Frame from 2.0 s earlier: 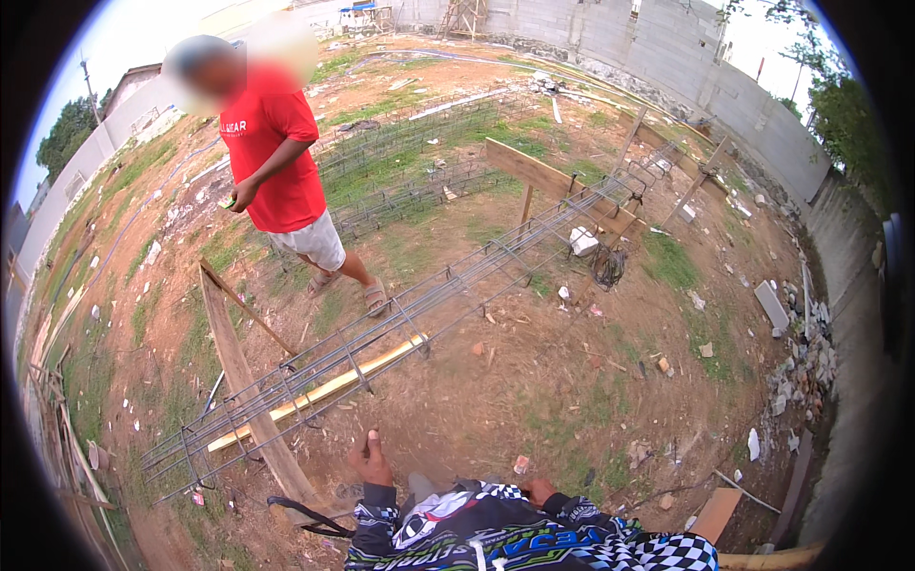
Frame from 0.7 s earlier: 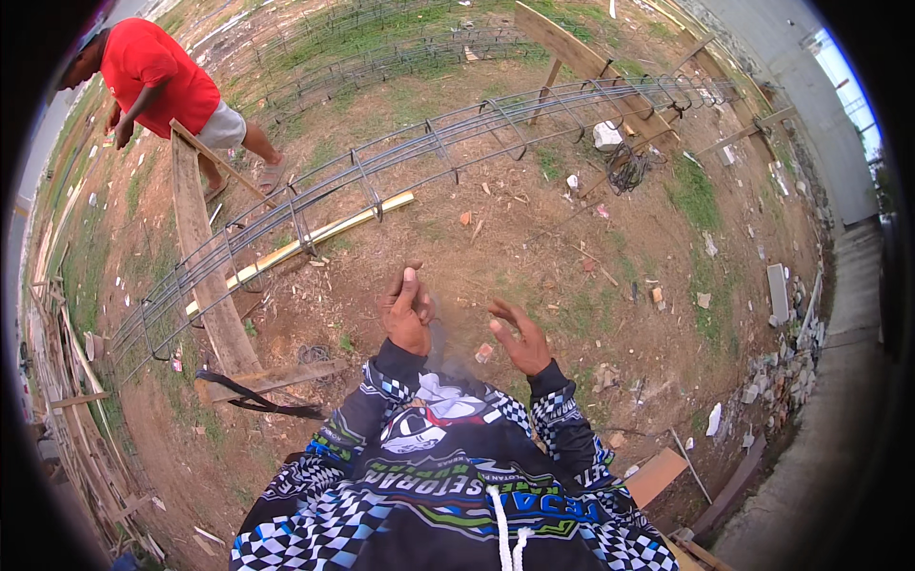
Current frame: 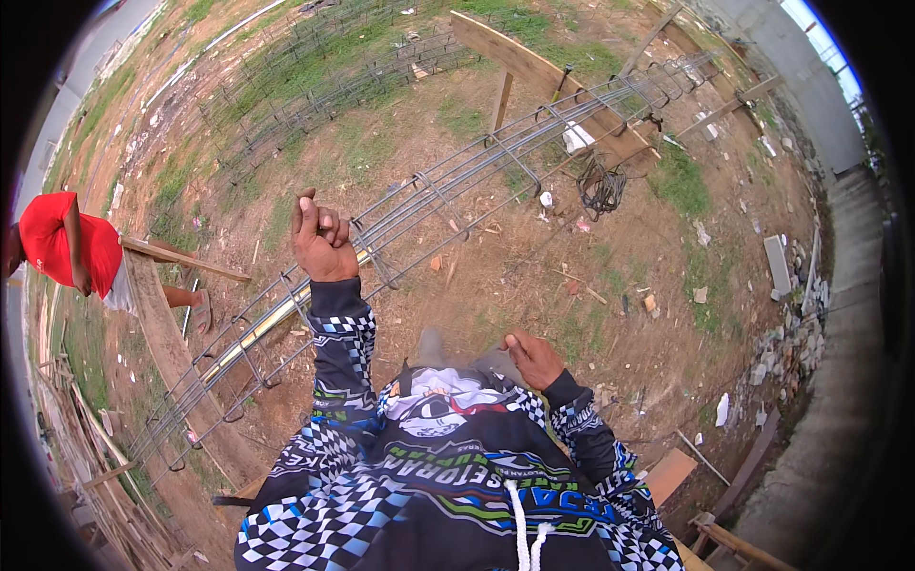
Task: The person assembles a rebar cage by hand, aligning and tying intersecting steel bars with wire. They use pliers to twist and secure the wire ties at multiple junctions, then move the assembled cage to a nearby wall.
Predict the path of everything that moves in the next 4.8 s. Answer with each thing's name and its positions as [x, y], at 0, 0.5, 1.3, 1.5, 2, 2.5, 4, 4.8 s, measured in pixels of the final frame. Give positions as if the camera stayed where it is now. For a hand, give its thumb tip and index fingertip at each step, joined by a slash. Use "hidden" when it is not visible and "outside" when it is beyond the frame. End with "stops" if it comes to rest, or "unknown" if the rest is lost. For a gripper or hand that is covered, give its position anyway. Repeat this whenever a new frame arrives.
short piece of tie wire: [306, 194] [305, 173] [500, 102] [603, 158] [565, 161] [567, 163] [578, 155] [583, 164]
left hand: [301, 200]/[311, 189] [301, 191]/[307, 172] [498, 110]/[505, 98] [598, 145]/[601, 145] [568, 162]/[563, 159] [570, 150]/[562, 168] [582, 156]/[574, 167] [586, 160]/[579, 172]
right hand: [506, 343]/[508, 349] [574, 290]/[549, 302] [610, 239]/[597, 227] [609, 184]/[595, 185] [590, 207]/[588, 210] [578, 179]/[574, 178] [580, 148]/[584, 141] [592, 177]/[589, 169]

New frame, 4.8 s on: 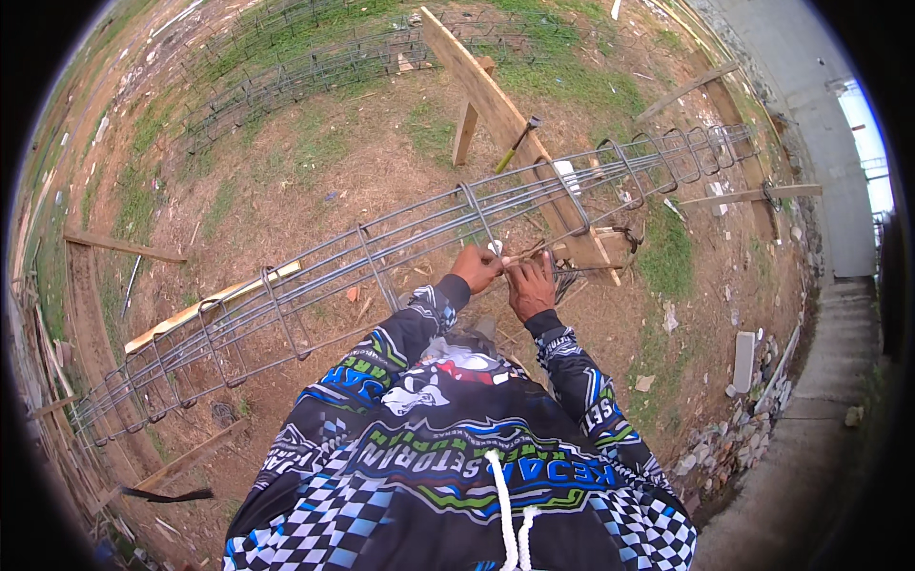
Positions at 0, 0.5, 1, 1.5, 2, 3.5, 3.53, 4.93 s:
pliers with yellow-green handles: [516, 146] [516, 146] [508, 142] [564, 101] [609, 219] [536, 302] [535, 302] [540, 290]
right hand: [511, 279]/[512, 267] [532, 267]/[532, 268] [518, 133]/[522, 103] [576, 85]/[573, 79] [605, 225]/[568, 219] [563, 328]/[532, 281] [568, 319]/[533, 279] [559, 323]/[552, 298]

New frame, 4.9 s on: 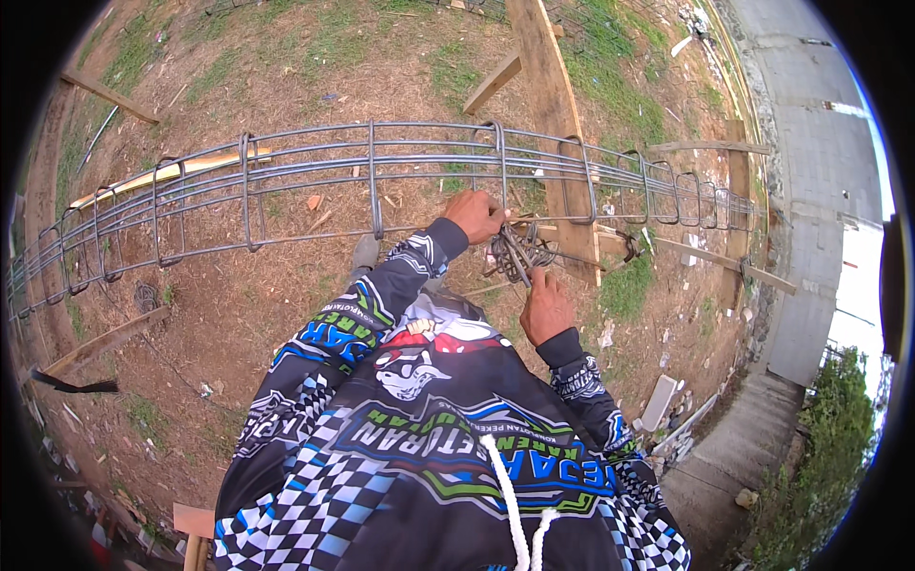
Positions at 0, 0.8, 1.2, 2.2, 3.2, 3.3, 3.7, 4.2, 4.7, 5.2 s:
pliers with yellow-green handles: [520, 260] [554, 235] [544, 258] [533, 297] [575, 212] [579, 207] [551, 281] [532, 270] [545, 274] [539, 281]
left hand: [508, 214]/[491, 220] [510, 210]/[495, 222] [507, 210]/[491, 222] [507, 212]/[488, 228] [564, 219]/[552, 207] [565, 215]/[552, 207] [524, 271]/[535, 252] [518, 270]/[540, 256] [527, 278]/[544, 261] [512, 273]/[534, 260]
right hand: [532, 299]/[533, 272] [577, 248]/[574, 233] [558, 292]/[563, 260] [556, 282]/[535, 315] [629, 197]/[602, 160] [612, 229]/[613, 163] [549, 307]/[611, 274] [527, 295]/[544, 290] [556, 291]/[565, 279] [550, 300]/[563, 279]

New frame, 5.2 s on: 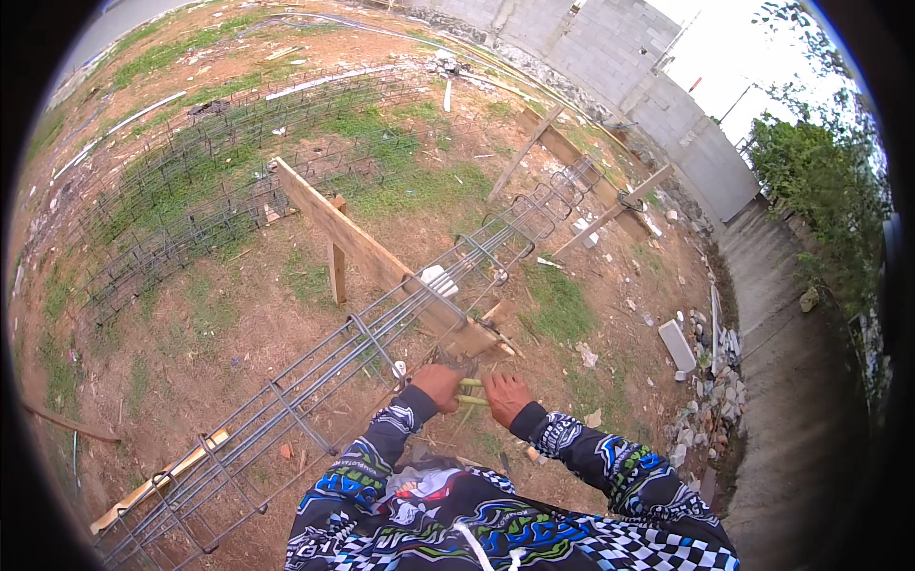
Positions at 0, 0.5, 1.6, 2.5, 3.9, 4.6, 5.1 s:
pliers with yellow-green handles: [470, 391] [476, 399] [476, 428] [449, 372] [433, 409] [423, 388] [421, 329]
left hand: [449, 402]/[455, 380] [452, 404]/[455, 389] [458, 420]/[471, 404] [462, 379]/[443, 373] [435, 390]/[426, 394] [277, 363]/[289, 364] [382, 391]/[384, 390]
right hand: [489, 396]/[484, 375] [492, 409]/[496, 388] [478, 447]/[483, 442] [458, 392]/[471, 365] [418, 422]/[419, 394] [420, 395]/[414, 388] [405, 384]/[395, 368]

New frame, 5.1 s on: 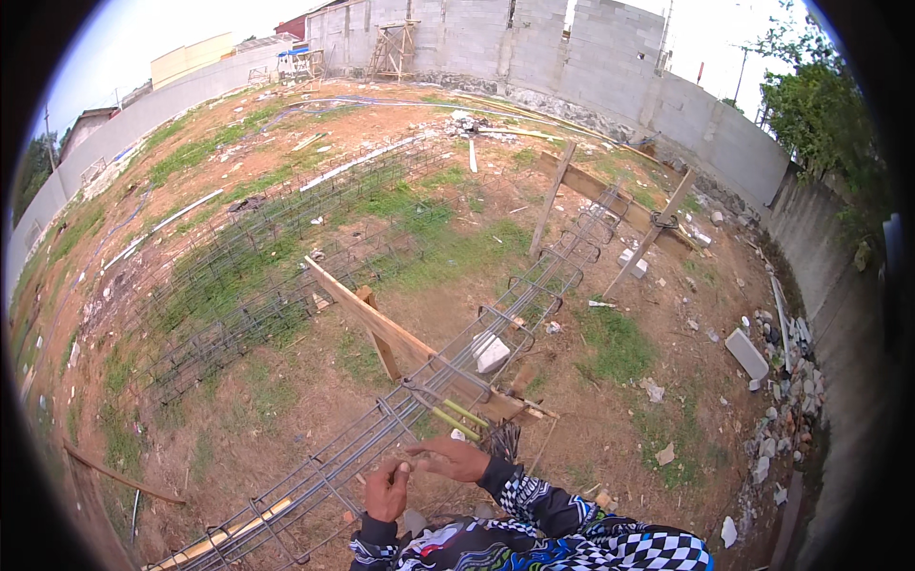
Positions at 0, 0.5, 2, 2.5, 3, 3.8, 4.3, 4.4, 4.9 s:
left hand: [403, 466]/[407, 464] [507, 483]/[501, 481] [491, 367]/[492, 365] [483, 359]/[481, 358] [483, 372]/[479, 358] [572, 345]/[558, 343] [673, 293]/[667, 296] [680, 284]/[675, 288] [710, 228]/[706, 229]
right hand: [423, 459]/[417, 444] [535, 475]/[533, 475] [510, 376]/[505, 364] [603, 398]/[598, 395] [653, 406]/[651, 409] [688, 313]/[680, 307] [717, 253]/[709, 247] [713, 256]/[706, 251] [723, 287]/[721, 290]

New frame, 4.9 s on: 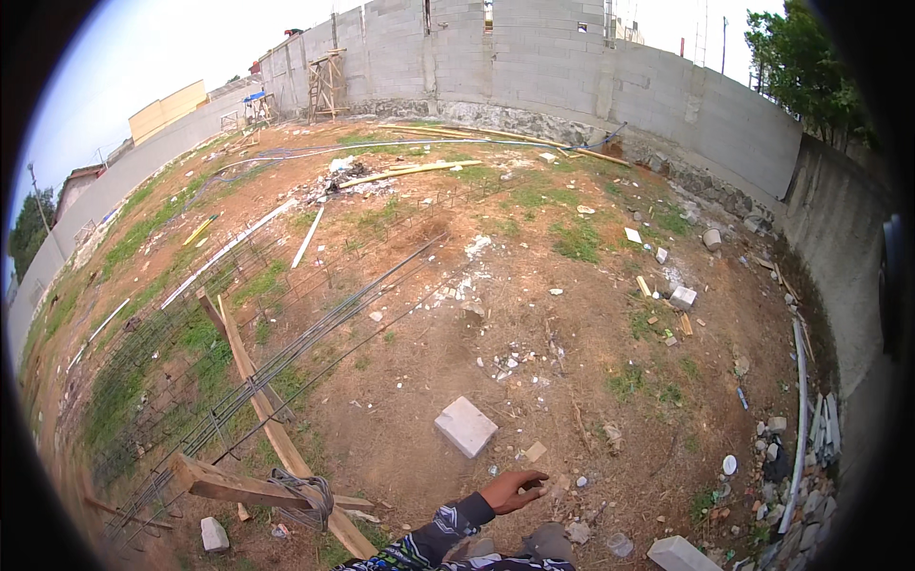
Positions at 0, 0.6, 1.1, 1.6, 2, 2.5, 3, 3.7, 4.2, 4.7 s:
left hand: [541, 491]/[542, 476] [489, 439]/[483, 447] [491, 298]/[487, 305] [459, 284]/[451, 286] [454, 231]/[453, 237] [404, 150]/[401, 154] [413, 173]/[413, 178] [403, 114]/[402, 115] [391, 146]/[391, 149] [387, 117]/[387, 119]
right hand: [612, 544]/[613, 540] [627, 358]/[626, 357] [587, 283]/[584, 289] [551, 220]/[551, 223] [521, 185]/[523, 189] [507, 195]/[509, 198] [452, 131]/[452, 134] [444, 152]/[444, 156] [424, 118]/[424, 120] [418, 121]/[420, 124]

